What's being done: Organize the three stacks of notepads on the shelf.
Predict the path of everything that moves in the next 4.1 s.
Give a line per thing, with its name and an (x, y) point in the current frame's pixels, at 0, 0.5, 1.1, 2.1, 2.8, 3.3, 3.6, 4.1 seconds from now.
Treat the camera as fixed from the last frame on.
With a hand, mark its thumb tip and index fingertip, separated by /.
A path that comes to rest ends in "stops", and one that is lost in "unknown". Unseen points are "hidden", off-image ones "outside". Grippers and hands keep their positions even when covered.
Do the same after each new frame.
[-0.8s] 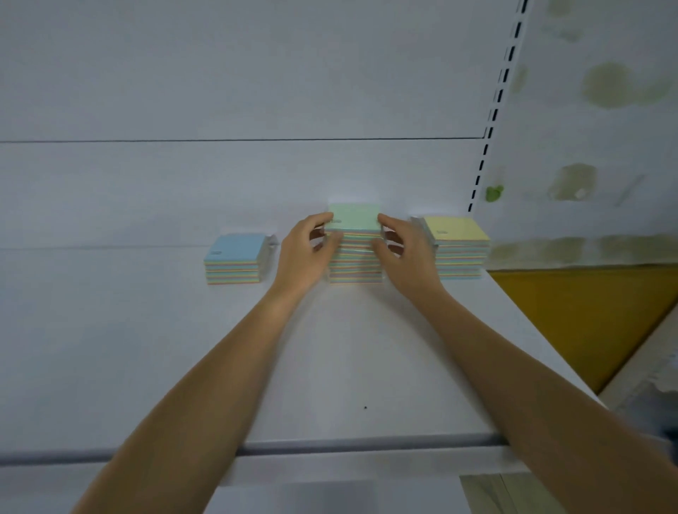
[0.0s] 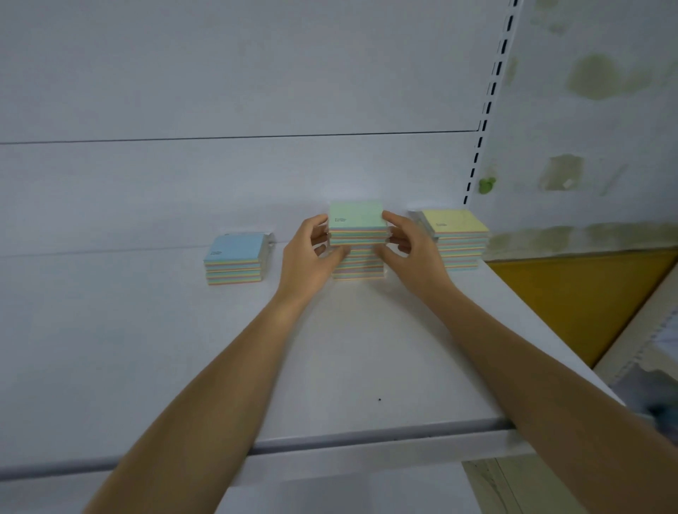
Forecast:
left hand: (348, 244)/(328, 215) (335, 237)/(328, 216) (340, 256)/(332, 232) (334, 227)/(331, 214) (344, 259)/(339, 238) (346, 267)/(327, 244) (345, 269)/(330, 247) (344, 253)/(317, 234)
right hand: (376, 244)/(380, 214) (385, 232)/(378, 223) (377, 253)/(372, 241) (385, 232)/(380, 218) (376, 263)/(375, 262) (378, 256)/(368, 252) (376, 269)/(370, 248) (383, 250)/(387, 238)

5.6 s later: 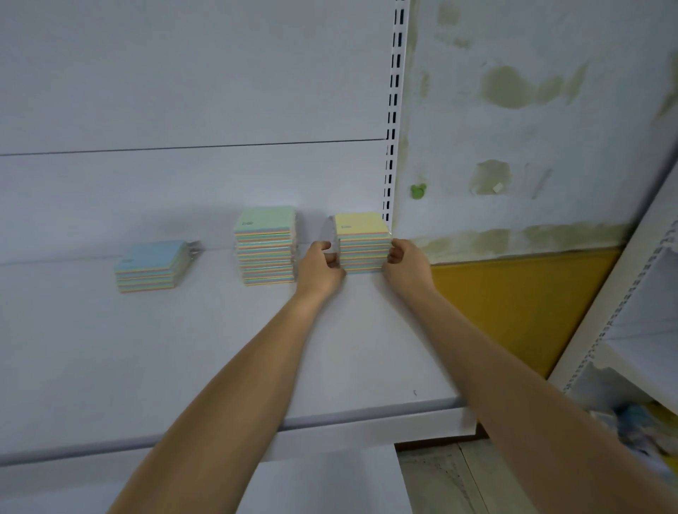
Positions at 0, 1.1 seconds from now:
left hand: (340, 272)/(326, 246) (342, 239)/(337, 216)
right hand: (389, 265)/(383, 246) (384, 245)/(389, 224)

